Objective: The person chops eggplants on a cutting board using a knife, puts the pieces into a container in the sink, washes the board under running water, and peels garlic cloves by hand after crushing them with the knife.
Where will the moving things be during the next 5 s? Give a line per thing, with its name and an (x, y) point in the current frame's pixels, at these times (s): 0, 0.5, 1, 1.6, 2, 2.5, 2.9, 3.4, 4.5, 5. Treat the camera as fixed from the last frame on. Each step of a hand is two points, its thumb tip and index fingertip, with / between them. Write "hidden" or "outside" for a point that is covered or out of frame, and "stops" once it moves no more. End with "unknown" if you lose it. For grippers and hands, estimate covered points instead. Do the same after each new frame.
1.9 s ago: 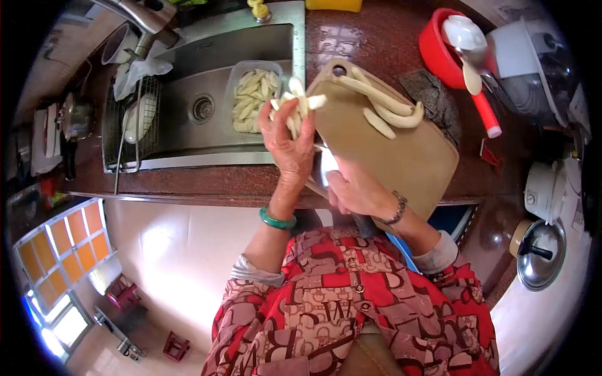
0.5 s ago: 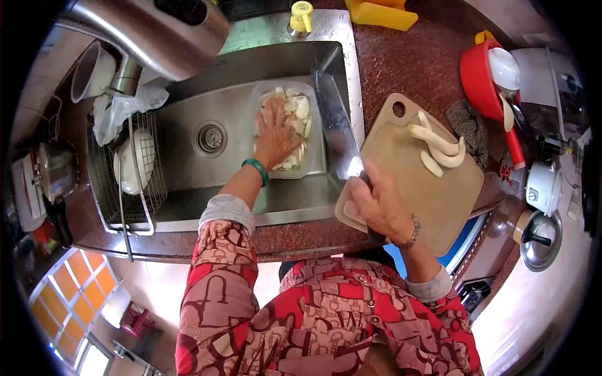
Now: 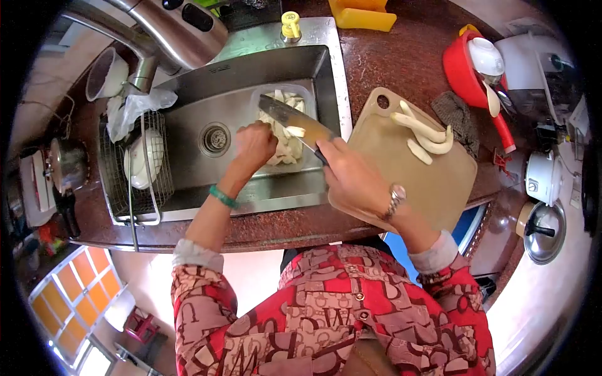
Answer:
steel cleaver with dark handle: (301, 125) (333, 120) (482, 154) (460, 184) (454, 183) (443, 193) (445, 187) (444, 195) (436, 190) (434, 190)
straighter peeled eggplant: (420, 127) (420, 127) (420, 127) (420, 127) (420, 127) (429, 129) (402, 180) (399, 172) (397, 170) (394, 170)
single long eggplant slice: (420, 151) (420, 151) (420, 151) (401, 165) (309, 116) hidden hidden hidden hidden hidden
left hand: (268, 143)/(268, 137) (285, 145)/(284, 119) (401, 168)/(411, 163) (397, 169)/(403, 165) (317, 135)/(322, 121) (422, 134)/(431, 126) (393, 183)/(410, 176) (412, 181)/(409, 171) (407, 180)/(405, 177) (407, 179)/(405, 177)
right hand: (333, 169)/(327, 150) (364, 159)/(351, 136) (468, 185)/(462, 184) (461, 212)/(457, 207) (454, 212)/(451, 211) (447, 220)/(444, 220) (449, 214)/(446, 213) (456, 216)/(459, 211) (455, 213)/(458, 208) (454, 212)/(454, 206)

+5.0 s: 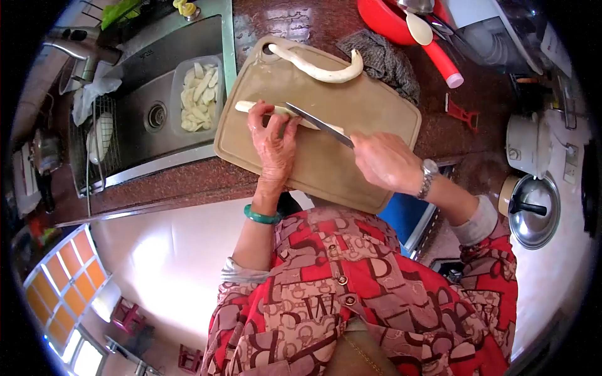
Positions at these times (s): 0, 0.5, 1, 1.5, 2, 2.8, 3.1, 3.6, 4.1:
steel cleaver with dark handle: (325, 127) (310, 113) (287, 106) (312, 112) (335, 131) (318, 117) (324, 130) (301, 109) (321, 128)
straighter peeled eggplant: (278, 112) (277, 112) (272, 110) (287, 111) (293, 114) (288, 111) stops
left hand: (294, 120)/(287, 117) (290, 122)/(286, 121) (293, 121)/(285, 116) (302, 118)/(267, 99) (304, 118)/(269, 99) (292, 115)/(266, 101) (293, 115)/(264, 101) (290, 117)/(268, 101) (289, 116)/(269, 102)
right hand: (361, 155)/(363, 149) (345, 141)/(349, 137) (320, 133)/(324, 129) (343, 146)/(347, 141) (363, 162)/(368, 157) (347, 151)/(352, 147) (350, 160)/(355, 157) (330, 137)/(336, 136) (350, 160)/(357, 157)

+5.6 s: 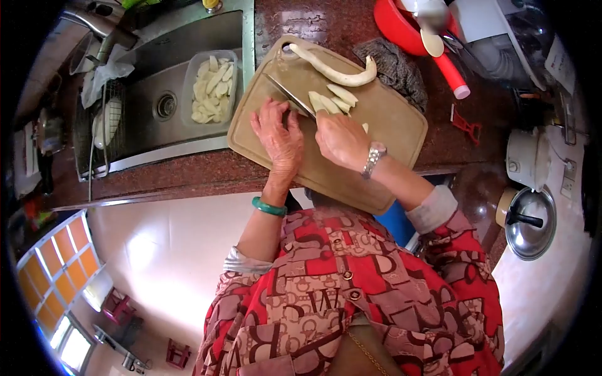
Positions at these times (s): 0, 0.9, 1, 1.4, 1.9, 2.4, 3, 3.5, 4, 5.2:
steel cleaver with dark handle: (294, 100) (305, 104) (312, 117) (313, 117) (329, 100) (380, 124) (324, 135) (229, 76) (344, 86) (351, 142)
handful of eggplant slices: (334, 101) (334, 101) (334, 101) (334, 101) (334, 101) (349, 105) (304, 99) (210, 80) hidden hidden
small eggplant end piece: (365, 128) (365, 128) (365, 128) (365, 128) (365, 128) (365, 128) (365, 128) (365, 128) hidden (338, 123)
left hand: (295, 113)/(288, 104) (290, 113)/(288, 108) (291, 113)/(289, 108) (290, 113)/(288, 109) (294, 116)/(287, 105) (351, 129)/(324, 85) (316, 107)/(311, 91) (191, 71)/(185, 69) (278, 93)/(276, 82) (334, 125)/(332, 110)
right hand: (320, 133)/(327, 132) (334, 134)/(341, 134) (343, 146)/(350, 145) (343, 147)/(351, 147) (355, 135)/(361, 134) (399, 154)/(401, 151) (327, 153)/(329, 158) (243, 100)/(247, 109) (345, 121)/(338, 121) (361, 162)/(359, 169)

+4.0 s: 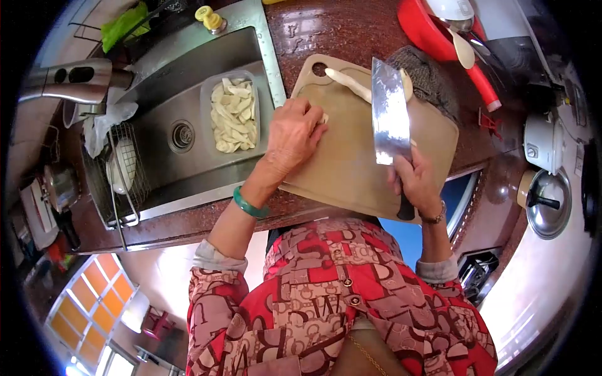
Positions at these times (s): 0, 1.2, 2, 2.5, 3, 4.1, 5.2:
steel cleaver with dark handle: (391, 118) (396, 167) (391, 155) (389, 162) (408, 122) (422, 249) (424, 200)
curved peeled eggplant: (360, 90) (360, 90) (360, 90) (360, 90) (360, 90) (360, 90) (374, 92)
small eggplant end piece: hidden (376, 147) (192, 227) (252, 310) (311, 323) hidden hidden
left hand: (321, 126)/(318, 116) (379, 152)/(376, 137) (190, 236)/(183, 206) (244, 315)/(244, 307) (308, 330)/(306, 329) (253, 319)/(252, 313) (379, 114)/(388, 94)
right hand: (397, 157)/(388, 155) (406, 185)/(404, 191) (399, 175)/(397, 181) (393, 175)/(397, 177) (406, 130)/(403, 142) (413, 255)/(414, 253) (411, 223)/(407, 223)

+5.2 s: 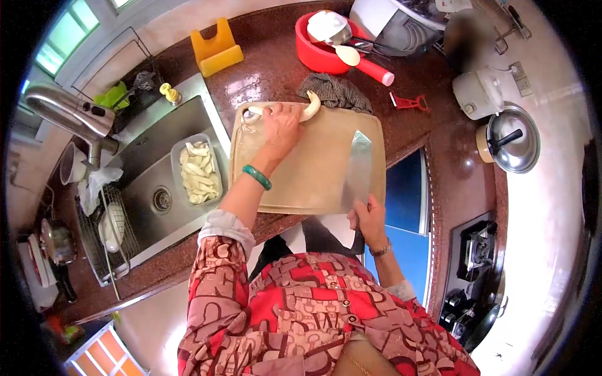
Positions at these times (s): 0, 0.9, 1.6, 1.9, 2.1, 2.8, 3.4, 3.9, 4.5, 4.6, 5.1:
steel cleaver with dark handle: (358, 176) (328, 140) (333, 139) (330, 136) (321, 135) (313, 136) (313, 130) (301, 136) (331, 149) stops
curved peeled eggplant: (290, 115) (270, 137) (277, 138) (278, 139) (277, 139) (275, 138) (269, 138) (267, 136) (279, 136) stops
left hand: (297, 128)/(298, 111) (274, 142)/(262, 137) (295, 137)/(282, 135) (294, 137)/(280, 136) (294, 138)/(281, 136) (291, 138)/(280, 137) (284, 139)/(279, 137) (284, 141)/(280, 137) (298, 148)/(289, 143) stops
right hand: (356, 200)/(354, 203) (351, 160)/(350, 158) (362, 150)/(363, 146) (363, 142)/(362, 139) (351, 143)/(351, 140) (341, 144)/(344, 142) (340, 139)/(343, 138) (328, 146)/(331, 144) (366, 161)/(367, 159) (365, 163)/(365, 161) (358, 165)/(360, 163)

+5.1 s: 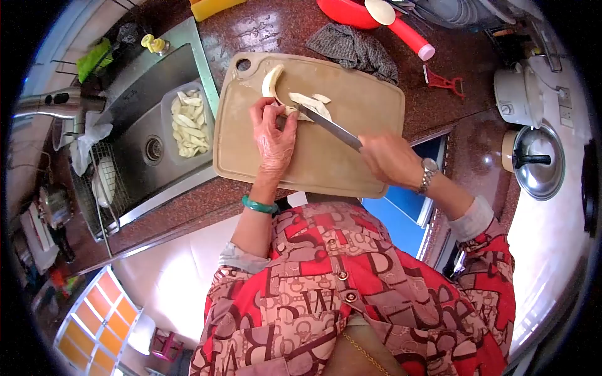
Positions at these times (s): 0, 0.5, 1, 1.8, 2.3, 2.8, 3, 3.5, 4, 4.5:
steel cleaver with dark handle: (333, 129) (326, 128) (322, 129) (309, 127) (309, 126) (311, 134) (306, 139) (283, 119) (278, 123) (290, 135)
curved peeled eggplant: (274, 98) (274, 97) (272, 96) (267, 94) (265, 101) (275, 121) (274, 121) (271, 123) (268, 122) (264, 120)
left hand: (295, 114)/(283, 109) (289, 112)/(283, 110) (284, 113)/(282, 111) (283, 110)/(277, 106) (267, 106)/(253, 88) (273, 121)/(258, 104) (271, 123)/(257, 107) (268, 124)/(256, 110) stops
right hand: (365, 152)/(368, 149) (355, 151)/(360, 149) (348, 155)/(353, 154) (332, 156)/(335, 155) (330, 153)/(336, 153) (334, 161)/(340, 160) (333, 167)/(338, 166) (309, 150)/(313, 149) (304, 159)/(308, 155) (318, 164)/(323, 163)

